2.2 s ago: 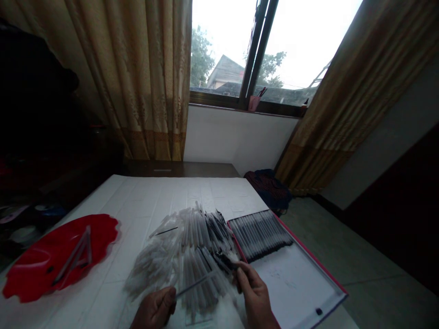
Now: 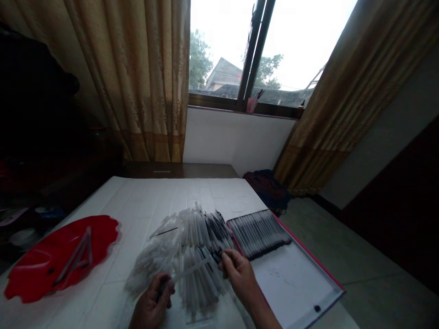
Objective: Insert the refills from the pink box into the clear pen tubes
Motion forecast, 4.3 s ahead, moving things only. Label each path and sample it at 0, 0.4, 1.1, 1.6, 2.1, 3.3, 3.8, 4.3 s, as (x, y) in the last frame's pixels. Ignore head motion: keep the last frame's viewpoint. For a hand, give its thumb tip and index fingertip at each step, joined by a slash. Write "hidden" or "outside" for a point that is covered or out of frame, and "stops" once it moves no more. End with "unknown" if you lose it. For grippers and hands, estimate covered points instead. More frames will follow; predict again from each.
clear pen tube: (188, 272) (189, 289) (177, 276) (200, 290) hidden hidden hidden hidden
left hand: (173, 284)/(170, 281) (179, 288)/(178, 283) (166, 258)/(166, 258) (149, 245)/(150, 247) (151, 259)/(149, 258) (188, 305)/(190, 280) (195, 301)/(203, 275) (194, 299)/(201, 275)
right hand: (222, 251)/(219, 255) (199, 293)/(195, 312) (182, 286)/(181, 290) (199, 277)/(192, 296) (216, 278)/(211, 273) (219, 292)/(221, 271) (216, 284)/(213, 268) (258, 261)/(249, 250)

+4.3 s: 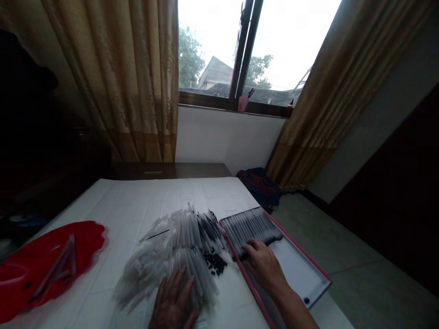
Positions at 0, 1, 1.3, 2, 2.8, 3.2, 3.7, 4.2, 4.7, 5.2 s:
clear pen tube: (238, 254) (219, 258) (196, 285) (196, 278) stops
left hand: (187, 302)/(193, 278) (182, 301)/(183, 275) (175, 308)/(178, 291) (172, 290)/(174, 278) (176, 293)/(174, 291) (175, 291)/(174, 295) (176, 290)/(175, 292) (176, 292)/(175, 283) (175, 292)/(175, 283) (174, 292)/(175, 289)
right hand: (250, 259)/(241, 248) (248, 254)/(242, 252) (217, 271)/(215, 271) (216, 271)/(216, 270) (218, 270)/(216, 272) (218, 271)/(216, 272) (219, 272)/(217, 271) stops

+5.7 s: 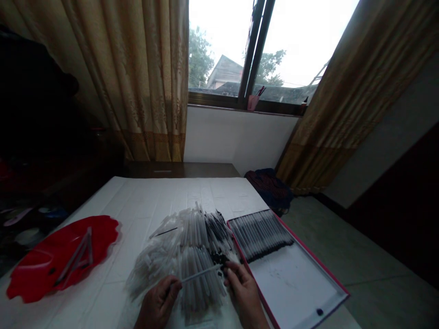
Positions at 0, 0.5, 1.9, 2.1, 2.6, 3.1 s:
clear pen tube: (201, 273) (195, 271) (193, 271) (193, 275) (195, 280) (190, 281)
left hand: (180, 285)/(180, 291) (174, 281)/(176, 279) (174, 280)/(175, 274) (178, 284)/(178, 276) (178, 286)/(178, 295) (171, 275)/(169, 290)
right hand: (227, 268)/(224, 264) (242, 259)/(240, 261) (214, 263)/(208, 263) (211, 263)/(206, 268) (214, 268)/(210, 275) (209, 277)/(205, 278)

